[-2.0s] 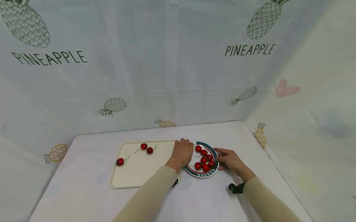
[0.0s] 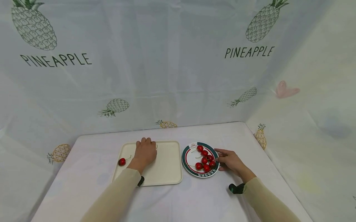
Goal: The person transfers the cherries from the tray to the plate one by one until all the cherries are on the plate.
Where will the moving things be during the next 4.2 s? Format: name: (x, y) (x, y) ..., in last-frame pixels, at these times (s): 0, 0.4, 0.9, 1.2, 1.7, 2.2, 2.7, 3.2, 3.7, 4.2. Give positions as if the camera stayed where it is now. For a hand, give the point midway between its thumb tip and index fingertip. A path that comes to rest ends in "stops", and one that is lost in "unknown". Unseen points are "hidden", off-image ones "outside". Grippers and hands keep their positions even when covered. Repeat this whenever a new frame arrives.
dark red cherry: (152, 150) (152, 150) (152, 150) (152, 150) (152, 150) (152, 150) (152, 150) (155, 153) (159, 149) (168, 150)
left hand: (154, 149) (156, 151) (154, 159) (150, 162) (145, 159) (143, 158) (141, 156) (145, 153) (149, 151) (158, 151)

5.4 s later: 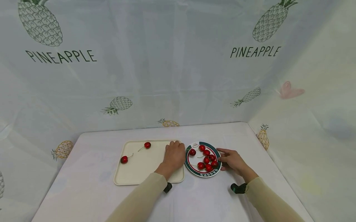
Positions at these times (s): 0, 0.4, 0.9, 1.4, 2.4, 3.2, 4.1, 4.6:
dark red cherry: (192, 152) (194, 154) (198, 156) (200, 155) stops
left hand: (184, 152) (186, 154) (189, 155) (191, 156) (191, 155) (156, 150) (136, 151) (137, 151)

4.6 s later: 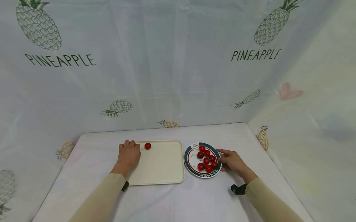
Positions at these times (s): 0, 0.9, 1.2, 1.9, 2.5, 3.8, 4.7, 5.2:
red cherry: (147, 146) (147, 148) (148, 147) (162, 145) (179, 150) (197, 160) (198, 160) (201, 161)
left hand: (137, 153) (136, 155) (137, 155) (153, 151) (169, 155) (188, 161) (189, 160) (193, 162)

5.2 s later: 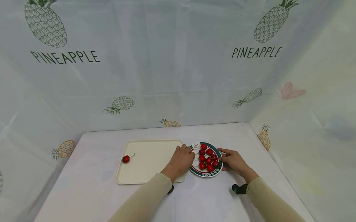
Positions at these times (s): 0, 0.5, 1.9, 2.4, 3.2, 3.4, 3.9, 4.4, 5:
left hand: (193, 160) (193, 159) (151, 153) (129, 157) (133, 163) (133, 167) (123, 172) (122, 171) (119, 168)

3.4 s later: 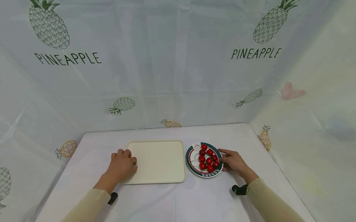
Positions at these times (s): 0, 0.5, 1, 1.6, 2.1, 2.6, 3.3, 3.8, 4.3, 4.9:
red cherry: hidden (127, 160) (126, 159) (129, 159) (130, 159) (134, 158) (146, 153) (164, 151) (180, 149) (192, 152)
left hand: (133, 167) (124, 171) (123, 171) (120, 168) (121, 167) (125, 165) (138, 160) (156, 156) (175, 154) (187, 155)

